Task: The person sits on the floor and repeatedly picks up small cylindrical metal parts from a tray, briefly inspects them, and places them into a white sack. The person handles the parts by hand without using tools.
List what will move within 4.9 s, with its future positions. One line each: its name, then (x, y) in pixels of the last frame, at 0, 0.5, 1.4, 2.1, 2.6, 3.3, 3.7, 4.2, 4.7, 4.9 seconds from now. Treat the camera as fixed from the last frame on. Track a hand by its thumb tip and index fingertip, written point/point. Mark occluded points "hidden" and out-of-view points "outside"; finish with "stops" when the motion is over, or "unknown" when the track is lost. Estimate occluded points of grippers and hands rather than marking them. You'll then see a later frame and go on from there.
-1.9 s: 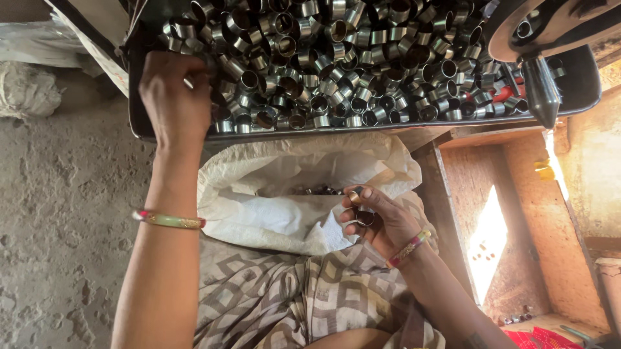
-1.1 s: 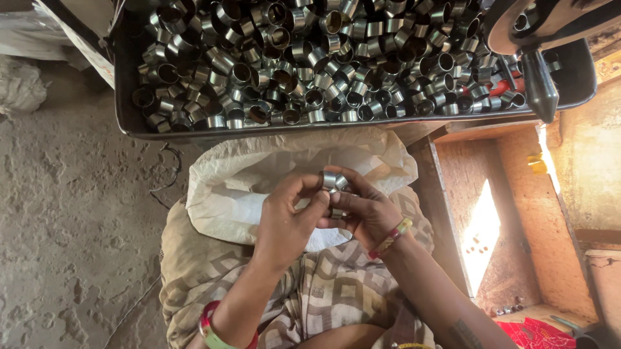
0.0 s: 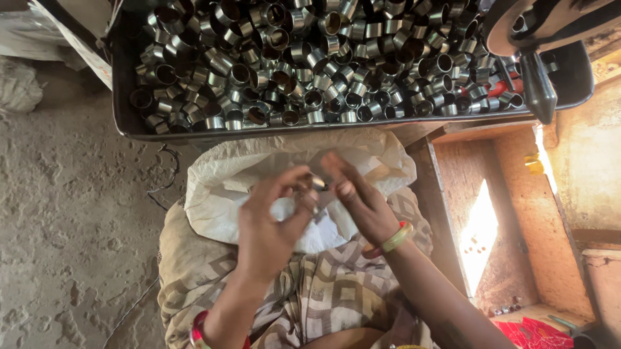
small bunch of steel rings: hidden (329, 212) (340, 186) (318, 185) hidden hidden hidden hidden hidden hidden
small bunch of steel rings: hidden (306, 69) (309, 95) (299, 190) (294, 187) hidden hidden hidden hidden hidden
small bunch of steel rings: hidden hidden hidden hidden hidden (339, 87) (342, 73) (330, 159) (315, 173) (317, 177)
left hand: (315, 197)/(304, 167) (340, 111)/(315, 54) (299, 77)/(299, 63) (284, 170)/(302, 162) (281, 187)/(291, 169) (300, 113)/(284, 90) (311, 120)/(337, 127) (298, 131)/(334, 129) (290, 141)/(324, 138) (291, 141)/(327, 138)
right hand: (339, 182)/(335, 156) (333, 197)/(314, 197) (365, 159)/(330, 166) (354, 180)/(331, 146) (343, 116)/(365, 69) (333, 108)/(338, 75) (344, 91)/(350, 59) (339, 103)/(337, 71) (342, 71)/(338, 65) (336, 108)/(331, 72)

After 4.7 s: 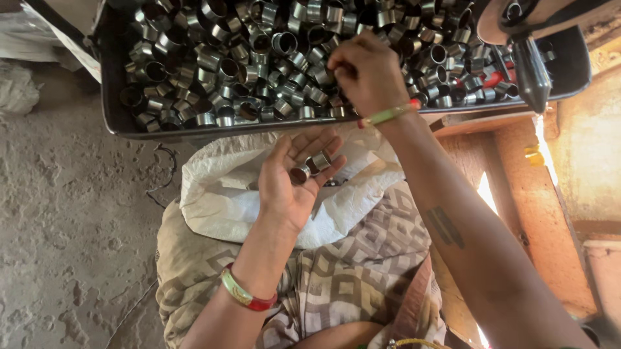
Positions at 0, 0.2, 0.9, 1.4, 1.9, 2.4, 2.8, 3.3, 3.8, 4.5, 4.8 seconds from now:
small bunch of steel rings: hidden (328, 79) (354, 65) (334, 132) (359, 121) (366, 125) (381, 119) hidden hidden hidden hidden
small bunch of steel rings: hidden hidden hidden hidden hidden hidden hidden hidden (372, 56) (318, 192) (319, 191)
left hand: (285, 136)/(318, 133) (286, 136)/(322, 132) (279, 132)/(318, 133) (310, 137)/(322, 121) (314, 155)/(316, 130) (316, 170)/(299, 160) (309, 231)/(304, 240) (311, 239)/(303, 244) (307, 169)/(326, 167) (304, 175)/(329, 164) (289, 174)/(322, 161)
right hand: (335, 64)/(330, 58) (330, 102)/(323, 65) (344, 82)/(344, 56) (334, 148)/(337, 121) (368, 124)/(363, 107) (370, 130)/(366, 111) (355, 122)/(356, 100) (327, 102)/(336, 61) (366, 62)/(375, 36) (363, 174)/(355, 160) (354, 180)/(338, 160)

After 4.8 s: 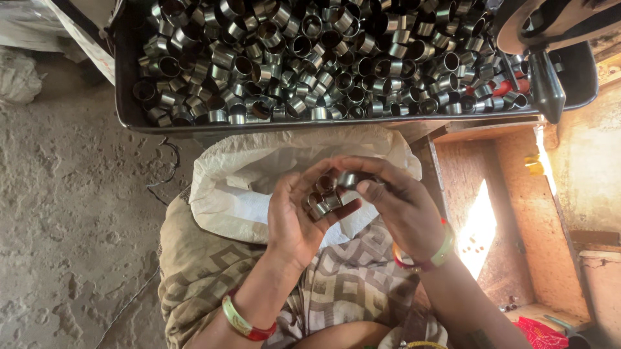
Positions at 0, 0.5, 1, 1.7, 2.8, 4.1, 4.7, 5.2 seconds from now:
small bunch of steel rings: hidden hidden (305, 65) (293, 82) (322, 182) hidden hidden hidden
pair of steel rings: hidden hidden hidden (354, 202) (374, 157) (374, 167) (360, 186) (355, 186)
left hand: (298, 176)/(331, 164) (329, 160)/(325, 140) (317, 88)/(309, 71) (292, 58)/(289, 50) (301, 159)/(335, 153) (316, 169)/(313, 156) (312, 58)/(315, 6) (292, 37)/(291, 3)
right hand: (364, 184)/(349, 163) (394, 167)/(391, 136) (374, 179)/(360, 169) (357, 179)/(335, 180) (393, 142)/(368, 142) (394, 149)/(374, 170) (371, 165)/(358, 180) (369, 166)/(347, 175)

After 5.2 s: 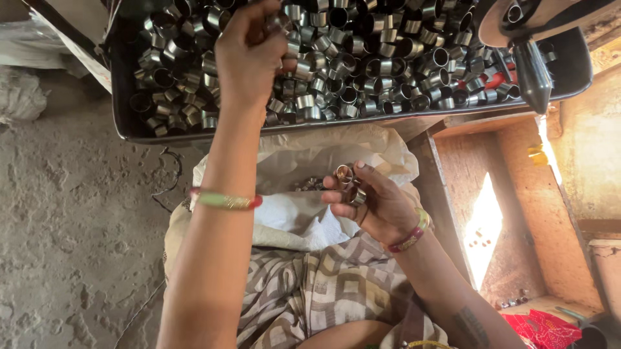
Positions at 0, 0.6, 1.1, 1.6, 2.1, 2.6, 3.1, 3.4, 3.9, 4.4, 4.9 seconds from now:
pair of steel rings: (350, 184) (332, 180) (340, 176) hidden hidden hidden hidden hidden hidden hidden hidden
small bunch of steel rings: (279, 27) (310, 166) (312, 176) (317, 177) hidden hidden hidden hidden hidden hidden hidden
small bunch of steel rings: hidden hidden hidden hidden hidden hidden (376, 62) (386, 50) (334, 172) (329, 191) (316, 201)
left hand: (280, 40)/(278, 6) (309, 164)/(307, 147) (287, 163)/(305, 151) (306, 166)/(311, 155) (299, 136)/(314, 137) (305, 133)/(316, 138) (299, 171)/(305, 177) (312, 165)/(322, 170) (303, 153)/(335, 158) (306, 168)/(328, 166) (295, 167)/(330, 170)
right hand: (363, 164)/(342, 174) (345, 172)/(335, 158) (334, 182)/(328, 159) (328, 152)/(337, 122) (337, 107)/(325, 89) (372, 77)/(380, 57) (365, 76)/(364, 47) (388, 48)/(382, 34) (342, 162)/(324, 148) (345, 177)/(327, 162) (363, 172)/(358, 163)

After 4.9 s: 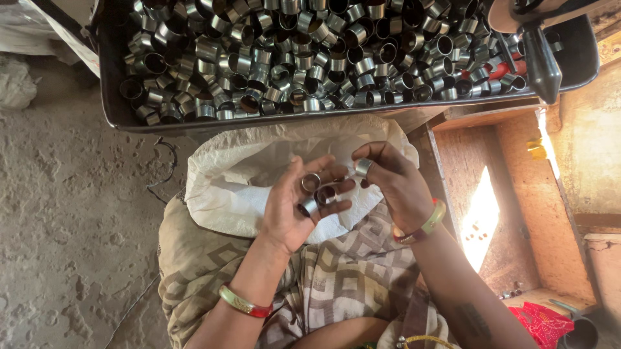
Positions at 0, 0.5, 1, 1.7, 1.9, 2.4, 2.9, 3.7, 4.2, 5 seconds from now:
small bunch of steel rings: (316, 194) (350, 185) (336, 185) (317, 185) (316, 183) hidden hidden hidden hidden hidden
handful of steel rings: hidden hidden hidden (358, 1) (386, 26) (357, 117) (366, 160) (350, 210) (358, 216) (342, 210)
left hand: (295, 158)/(331, 162) (360, 204)/(355, 171) (312, 156)/(315, 125) (301, 159)/(317, 157) (299, 154)/(317, 152) (371, 150)/(342, 117) (375, 177)/(360, 139) (330, 195)/(330, 176) (323, 185)/(321, 172) (311, 178)/(340, 180)
right hand: (364, 164)/(359, 155) (355, 185)/(341, 169) (332, 72)/outside (365, 10)/outside outside (373, 104)/(378, 92) (377, 142)/(364, 124) (360, 186)/(343, 196) (355, 195)/(344, 187) (379, 176)/(351, 164)

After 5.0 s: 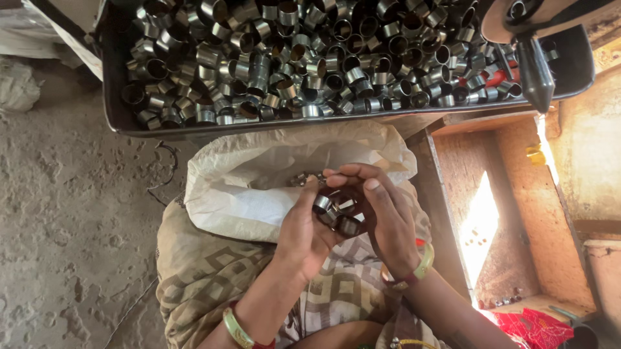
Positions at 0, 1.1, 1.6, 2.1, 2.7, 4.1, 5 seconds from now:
handful of steel rings: (338, 213) (305, 207) (309, 199) (318, 214) (289, 192) (308, 215) (296, 216)
handful of steel rings: hidden (377, 33) (407, 65) (356, 174) (380, 219) hidden hidden
left hand: (307, 182)/(336, 183) (288, 176)/(313, 176) (283, 166)/(320, 167) (320, 181)/(337, 176) (259, 161)/(298, 161) (320, 187)/(322, 189) (297, 175)/(308, 172)
right hand: (373, 179)/(346, 168) (367, 50)/(370, 38) (413, 37)/(408, 41) (341, 175)/(348, 172) (368, 182)/(359, 191) (343, 108)/(382, 47) (400, 54)/(409, 37)

